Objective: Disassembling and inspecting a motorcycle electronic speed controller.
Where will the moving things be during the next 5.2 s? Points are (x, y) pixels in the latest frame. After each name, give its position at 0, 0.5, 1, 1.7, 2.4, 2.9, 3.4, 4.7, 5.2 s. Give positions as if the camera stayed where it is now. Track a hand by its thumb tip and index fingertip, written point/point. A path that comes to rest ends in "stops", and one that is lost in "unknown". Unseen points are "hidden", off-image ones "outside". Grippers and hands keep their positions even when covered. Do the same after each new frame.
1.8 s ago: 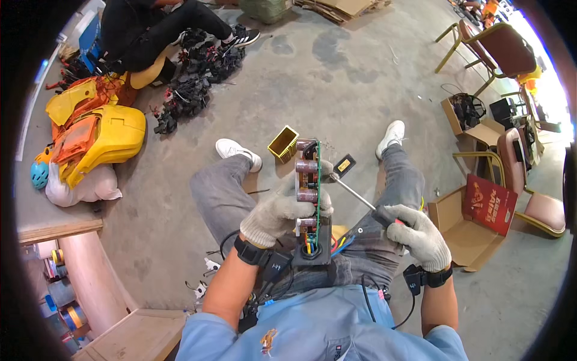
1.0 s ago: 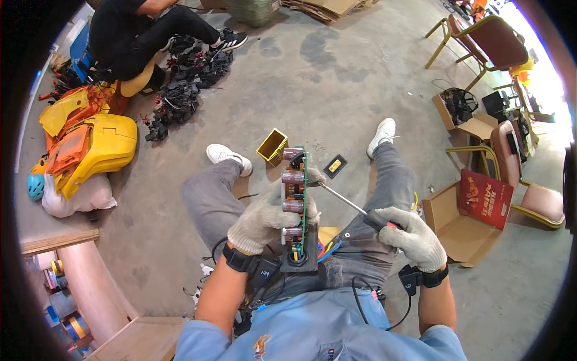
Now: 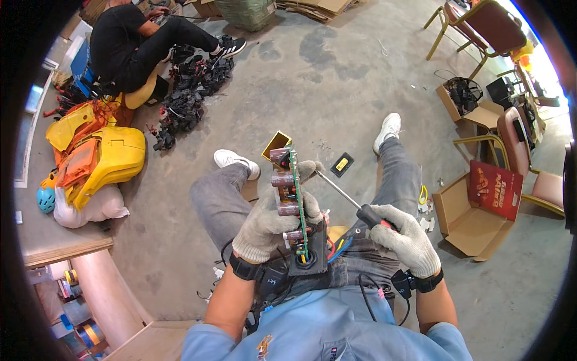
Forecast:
green circuit board with heatsink and wires: (291, 203) (294, 206) (304, 198) (305, 188) (302, 182) (303, 182) (304, 183) (313, 190) (310, 189)
screwdriver with black and red handle: (361, 209) (360, 208) (363, 195) (380, 178) (384, 184) (375, 180) (376, 179) (380, 175) (370, 201)
left hand: (303, 224)/(313, 166) (305, 231)/(314, 168) (311, 216)/(309, 166) (310, 196)/(314, 161) (315, 188)/(305, 154) (315, 188)/(311, 161) (319, 189)/(313, 164) (329, 199)/(321, 165) (324, 195)/(318, 167)
right hand: (374, 232)/(367, 216) (383, 229)/(369, 217) (392, 217)/(390, 197) (413, 194)/(413, 177) (423, 209)/(438, 178) (409, 205)/(429, 174) (406, 213)/(434, 174) (427, 197)/(457, 149) (401, 241)/(433, 195)

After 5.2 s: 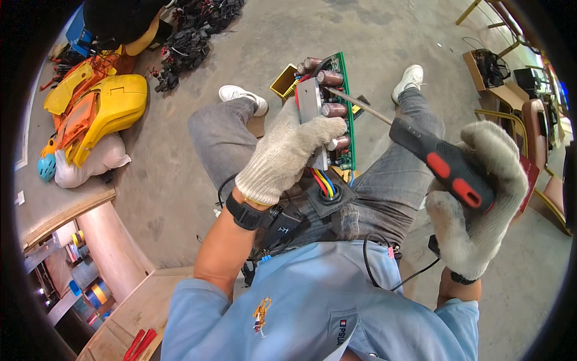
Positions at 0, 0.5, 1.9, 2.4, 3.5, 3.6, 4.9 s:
green circuit board with heatsink and wires: (325, 116) (322, 110) (328, 115) (328, 114) (327, 118) (327, 118) (337, 137)
screwdriver with black and red handle: (404, 133) (400, 125) (411, 130) (405, 135) (406, 137) (404, 138) (412, 195)
left hand: (342, 124)/(336, 93) (336, 117)/(330, 88) (351, 131)/(345, 95) (348, 135)/(334, 81) (342, 133)/(337, 94) (341, 133)/(336, 96) (330, 125)/(330, 118)
right hand: (436, 191)/(480, 141) (426, 181)/(458, 138) (446, 169)/(448, 130) (443, 172)/(432, 133) (440, 180)/(428, 129) (440, 181)/(427, 133) (424, 211)/(415, 197)

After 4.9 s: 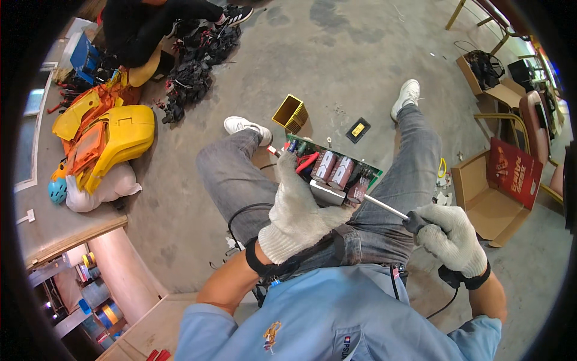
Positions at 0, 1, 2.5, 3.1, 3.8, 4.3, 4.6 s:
green circuit board with heatsink and wires: (334, 173) (341, 183) (327, 169) (327, 167) (330, 167) (336, 161) (331, 171)
screwdriver with black and red handle: (410, 219) (430, 215) (393, 178) (392, 182) (392, 186) (399, 186) (388, 192)
left hand: (324, 165)/(327, 154) (337, 208)/(309, 146) (341, 180)/(337, 144) (343, 179)/(336, 139) (348, 181)/(336, 135) (351, 181)/(333, 133) (329, 151)/(332, 141)
right hand: (422, 234)/(413, 221) (449, 248)/(451, 202) (419, 203)/(407, 172) (418, 204)/(408, 175) (417, 202)/(402, 190) (420, 200)/(404, 188) (407, 205)/(395, 215)

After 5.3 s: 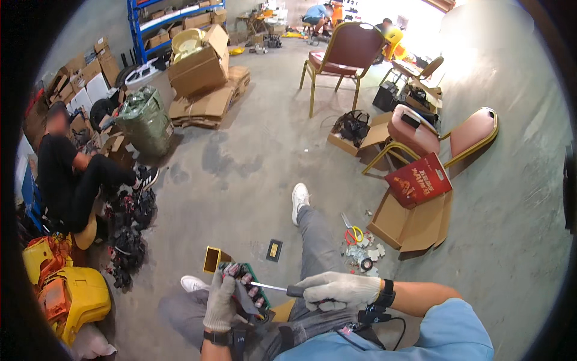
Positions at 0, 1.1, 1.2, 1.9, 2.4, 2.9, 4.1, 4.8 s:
green circuit board with heatsink and wires: (245, 291) (243, 281) (243, 281) (243, 279) (243, 279) (244, 279) stops
screwdriver with black and red handle: (290, 290) (269, 274) (271, 273) (264, 269) (259, 267) stops
left hand: (229, 273)/(236, 268) (229, 259)/(239, 256) (230, 259)/(239, 257) (227, 256)/(239, 257) (225, 258)/(238, 255) (225, 259)/(238, 255) (230, 259)/(239, 258) (233, 257)/(241, 258)
right hand: (307, 296)/(294, 295) (281, 282)/(276, 274) (290, 281)/(283, 268) (283, 275)/(279, 259) (280, 271)/(276, 259) (280, 273)/(278, 257) (278, 278)/(261, 265) (282, 281)/(261, 271)

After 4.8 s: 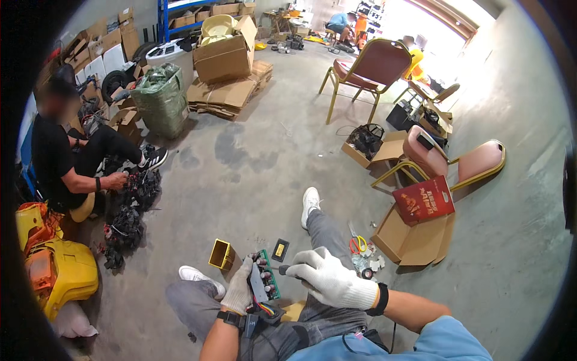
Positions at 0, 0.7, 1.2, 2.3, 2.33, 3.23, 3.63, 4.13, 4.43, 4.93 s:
green circuit board with heatsink and wires: (261, 280) (258, 276) (258, 276) (252, 277) (253, 276) (260, 275) (260, 281) (241, 272) (244, 270) (251, 260)
screwdriver with black and red handle: (285, 270) (286, 263) (289, 267) (290, 272) (291, 271) (293, 271) (296, 276) (304, 262) (295, 269) (285, 254)
left hand: (248, 256)/(257, 258) (244, 253)/(254, 252) (245, 254)/(254, 252) (244, 254)/(251, 252) (243, 254)/(250, 252) (253, 253)/(256, 256) (252, 256)/(256, 257) (229, 252)/(238, 250) (219, 251)/(230, 248) (243, 260)/(243, 247)
right hand: (306, 283)/(289, 271) (309, 270)/(309, 247) (314, 277)/(304, 261) (310, 277)/(301, 268) (309, 279)/(302, 272) (314, 277)/(299, 258) (310, 278)/(300, 268) (318, 270)/(308, 273) (285, 280)/(283, 276) (274, 268)/(268, 261)

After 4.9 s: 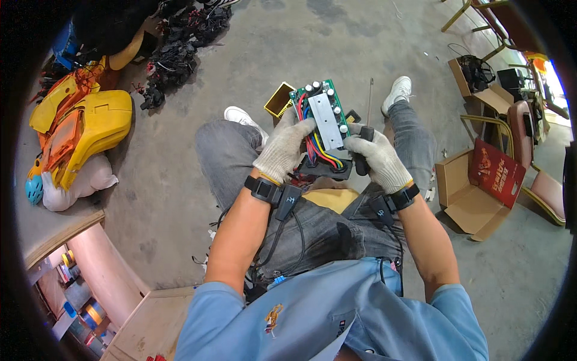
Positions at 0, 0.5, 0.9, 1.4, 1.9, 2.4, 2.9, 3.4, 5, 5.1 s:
green circuit board with heatsink and wires: (322, 120) (305, 109) (272, 117) (285, 121) (281, 122) (292, 108) (293, 120) (294, 116) (302, 111) (301, 110)
screwdriver with black and red handle: (367, 131) (377, 113) (358, 140) (357, 162) (338, 144) hidden hidden hidden hidden hidden
left hand: (314, 116)/(318, 101) (301, 112)/(303, 92) (271, 119)/(267, 105) (283, 119)/(278, 121) (280, 128)/(283, 125) (292, 119)/(293, 102) (291, 125)/(301, 126) (294, 125)/(303, 124) (310, 130)/(307, 126) (309, 129)/(307, 125)
right hand: (347, 142)/(340, 131) (360, 118)/(354, 116) (357, 129)/(356, 139) (351, 160)/(353, 166) (339, 124)/(338, 131) (327, 112)/(311, 125) (318, 141)/(319, 126) (315, 135)/(314, 121) (330, 126)/(334, 108) (329, 123)/(333, 106)

